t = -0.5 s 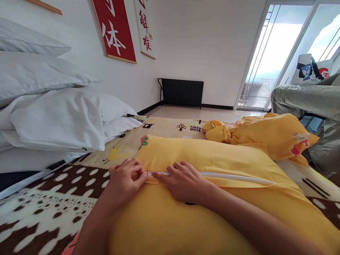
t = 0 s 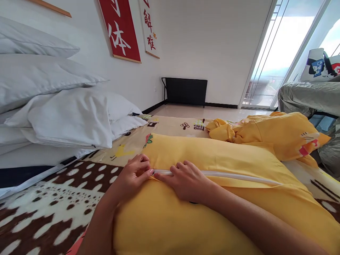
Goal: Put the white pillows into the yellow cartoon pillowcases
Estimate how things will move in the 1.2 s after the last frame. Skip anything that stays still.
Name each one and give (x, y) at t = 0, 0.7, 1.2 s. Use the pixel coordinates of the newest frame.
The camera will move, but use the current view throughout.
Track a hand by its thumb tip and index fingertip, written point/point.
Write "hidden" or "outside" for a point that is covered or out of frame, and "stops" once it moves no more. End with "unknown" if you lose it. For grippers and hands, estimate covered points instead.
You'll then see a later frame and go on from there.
left hand: (152, 169)/(146, 178) (144, 171)/(145, 176) (142, 171)/(143, 177)

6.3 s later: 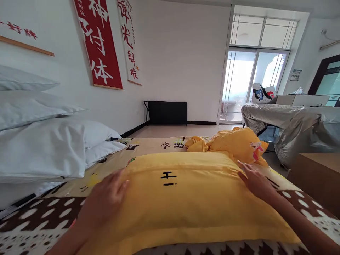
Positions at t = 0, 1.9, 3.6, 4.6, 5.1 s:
pillow in yellow bunny pillowcase: (183, 197) (193, 201) (186, 209) (181, 200) (189, 208)
left hand: (131, 184)/(131, 174) (104, 158)/(111, 164) (136, 173)/(130, 186) (109, 184)/(111, 190) unknown
right hand: (236, 179)/(232, 171) (248, 170)/(251, 174) unknown

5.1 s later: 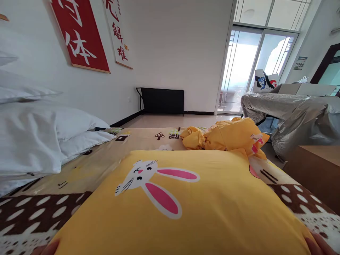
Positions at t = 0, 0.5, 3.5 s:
pillow in yellow bunny pillowcase: (181, 204) (187, 205) (191, 190)

